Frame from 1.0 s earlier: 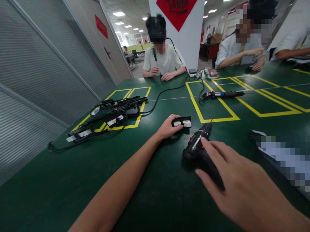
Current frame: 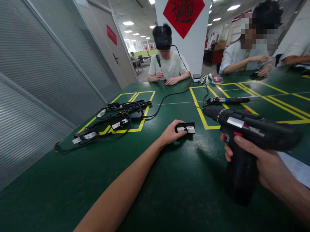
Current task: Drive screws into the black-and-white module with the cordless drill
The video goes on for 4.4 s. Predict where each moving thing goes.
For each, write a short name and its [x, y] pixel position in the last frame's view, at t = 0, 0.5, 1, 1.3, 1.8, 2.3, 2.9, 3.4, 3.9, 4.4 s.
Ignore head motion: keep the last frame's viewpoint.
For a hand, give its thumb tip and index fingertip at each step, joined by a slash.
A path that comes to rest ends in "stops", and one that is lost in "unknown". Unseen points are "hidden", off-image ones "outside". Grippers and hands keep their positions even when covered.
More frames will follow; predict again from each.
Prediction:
black and red cordless drill: [247, 142] [248, 150] [244, 155] [246, 157] [245, 161] [246, 165] [247, 167] [246, 166] [245, 163] [245, 162]
right hand: [235, 138]/[224, 133] [231, 155]/[224, 149] [230, 155]/[222, 158] [233, 159]/[226, 163] [231, 162]/[226, 172] [231, 170]/[227, 179] [229, 168]/[231, 184] [226, 170]/[233, 185] [228, 167]/[226, 178] [228, 166]/[222, 176]

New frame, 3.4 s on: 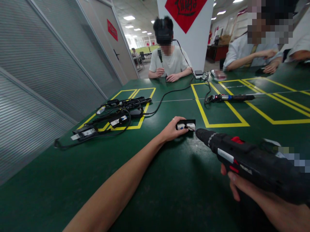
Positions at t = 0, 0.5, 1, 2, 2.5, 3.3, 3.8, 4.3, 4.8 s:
right hand: [229, 172]/[235, 189] [231, 170]/[228, 181] [230, 168]/[223, 179] [231, 167]/[224, 171] [232, 165]/[225, 172] [230, 167]/[226, 178] [231, 168]/[225, 173] stops

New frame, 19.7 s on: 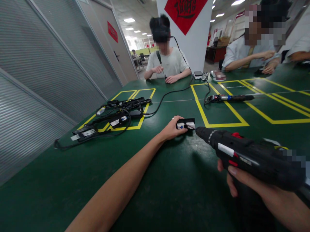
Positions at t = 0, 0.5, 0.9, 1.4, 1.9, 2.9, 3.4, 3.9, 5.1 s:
right hand: [229, 163]/[223, 171] [222, 165]/[219, 170] [222, 165]/[220, 170] [226, 163]/[221, 171] [229, 163]/[223, 169] [228, 165]/[221, 168] [229, 165]/[222, 169] [229, 163]/[222, 168] [230, 166]/[224, 174]

